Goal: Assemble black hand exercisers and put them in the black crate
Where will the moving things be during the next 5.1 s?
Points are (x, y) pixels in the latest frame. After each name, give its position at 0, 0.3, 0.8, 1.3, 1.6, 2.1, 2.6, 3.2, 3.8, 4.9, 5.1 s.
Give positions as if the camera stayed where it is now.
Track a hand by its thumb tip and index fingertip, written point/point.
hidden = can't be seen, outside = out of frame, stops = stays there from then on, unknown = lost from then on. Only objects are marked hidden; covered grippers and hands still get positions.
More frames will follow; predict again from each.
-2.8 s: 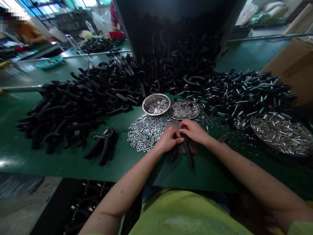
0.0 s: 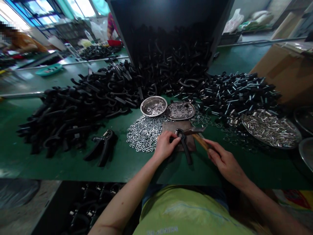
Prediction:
black hand exerciser: (181, 144) (181, 144) (180, 143) (181, 144) (181, 144) (117, 138) (105, 145) stops
wooden-handled hammer: (203, 143) (201, 143) (219, 140) (191, 145) (199, 125) (214, 137) (224, 146) (237, 154) (243, 158) stops
black plastic handle: hidden hidden hidden hidden hidden hidden hidden (170, 90) (154, 86) (154, 125) (162, 145)
small metal spring: hidden hidden hidden hidden hidden hidden hidden hidden hidden (201, 131) (193, 138)
left hand: (179, 139)/(177, 139) (178, 138)/(176, 139) (178, 147)/(171, 142) (176, 149)/(172, 149) (175, 149)/(172, 149) (115, 140)/(113, 139) (136, 106)/(138, 105) (168, 89)/(170, 88) (147, 78)/(154, 80) (159, 127)/(160, 124) (173, 138)/(170, 137)
right hand: (210, 150)/(203, 140) (207, 149)/(201, 140) (221, 157)/(219, 138) (204, 153)/(193, 140) (203, 134)/(196, 120) unknown

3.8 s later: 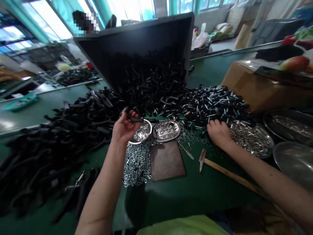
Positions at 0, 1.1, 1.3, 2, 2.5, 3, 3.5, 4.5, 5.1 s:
black plastic handle: (133, 117) (139, 157) (147, 183) (159, 188) (166, 181) (161, 181) (165, 184) (156, 179) (159, 180)
small metal spring: hidden (184, 159) (176, 172) (173, 177) (166, 177) (167, 167) (166, 165) (152, 160) (154, 160)
adjusting screw with black knob: hidden hidden hidden hidden hidden hidden hidden (177, 139) (161, 166)
left hand: (124, 112)/(131, 112) (145, 158)/(145, 154) (157, 174)/(155, 170) (169, 186)/(167, 183) (178, 183)/(174, 182) (169, 179)/(168, 178) (162, 166)/(171, 177) (154, 162)/(157, 169) (156, 164)/(158, 169)
right hand: (212, 127)/(210, 129) (182, 163)/(180, 151) (176, 179)/(176, 174) (172, 179)/(172, 173) (171, 178)/(164, 178) (191, 150)/(190, 151) (168, 170)/(167, 171) (179, 139)/(177, 135) (159, 168)/(163, 165)

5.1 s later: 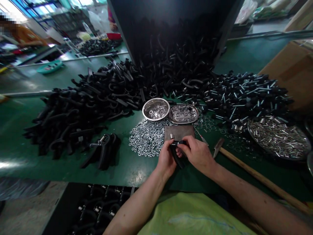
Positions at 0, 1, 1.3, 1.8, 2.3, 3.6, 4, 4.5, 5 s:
black plastic handle: (175, 155) (174, 146) (171, 141) (177, 145) (177, 145) (179, 146) (174, 143) (175, 149) (177, 144)
small metal spring: (172, 136) (170, 132) (173, 132) (180, 136) (181, 136) (181, 136) (179, 136) (176, 131) (181, 136)
adjusting screw with black knob: (180, 142) (178, 142) (175, 142) hidden hidden hidden hidden (173, 138) hidden
left hand: (173, 140)/(176, 145) (173, 137)/(172, 139) (180, 146)/(169, 137) (181, 153)/(175, 140) (181, 154)/(176, 140) (182, 153)/(179, 138) (181, 148)/(175, 134) (168, 135)/(174, 137) (185, 149)/(181, 135)
right hand: (179, 144)/(181, 142) (179, 140)/(178, 139) (173, 133)/(175, 138) (152, 111)/(153, 108) (159, 108)/(156, 109) (182, 118)/(182, 120) (184, 119)/(184, 120) (182, 137)/(182, 139) (184, 139)/(182, 140)

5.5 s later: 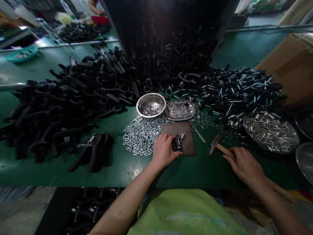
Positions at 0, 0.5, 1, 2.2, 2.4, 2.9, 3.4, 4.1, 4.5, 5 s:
wooden-handled hammer: (229, 154) (194, 144) (217, 146) (237, 158) (237, 158) (237, 158) (237, 158) (237, 158) (237, 158) hidden
black plastic handle: (177, 144) (177, 144) (177, 143) (193, 160) (189, 157) (185, 168) (185, 156) (183, 169) (182, 159) (182, 159)
black hooked handle: hidden hidden hidden hidden (130, 123) (169, 147) (168, 146) (171, 155) (168, 153) (168, 153)
small metal spring: (183, 136) (183, 135) (183, 135) (191, 137) (186, 137) (181, 139) (178, 139) (179, 149) (177, 139) (177, 139)
right hand: (224, 154)/(229, 152) (197, 146)/(190, 139) (211, 147)/(208, 136) (190, 143)/(187, 142) (188, 142)/(184, 141) (184, 147)/(180, 148) (185, 140)/(180, 145) (175, 150)/(175, 151) (173, 128)/(176, 131) (150, 110)/(151, 106)

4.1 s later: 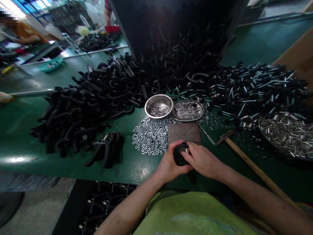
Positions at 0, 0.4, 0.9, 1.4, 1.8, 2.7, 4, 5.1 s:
black plastic handle: (191, 171) (190, 160) (190, 160) (190, 160) (190, 161) (190, 161) (178, 152) (178, 153)
black hooked handle: (179, 156) (176, 154) (176, 154) (176, 154) (176, 155) (179, 146) (192, 151) (193, 154)
small metal spring: (187, 150) (184, 140) (184, 140) (184, 140) (184, 140) (184, 140) (186, 138) (186, 138)
adjusting screw with black knob: hidden (192, 148) (192, 148) (192, 148) (192, 147) (193, 147) (177, 141) (178, 142)
left hand: (191, 167)/(181, 142) (174, 128)/(174, 124) unknown
right hand: (182, 151)/(182, 152) (180, 129)/(183, 132) (158, 111)/(158, 107) unknown

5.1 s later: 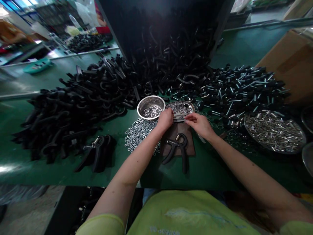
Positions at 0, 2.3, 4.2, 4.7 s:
wooden-handled hammer: hidden (189, 138) hidden (238, 146)
left hand: (172, 115)/(173, 114) (180, 144)/(177, 143) (120, 121)/(120, 119) (169, 96)/(170, 95)
right hand: (186, 122)/(184, 120) (204, 140)/(198, 126) unknown

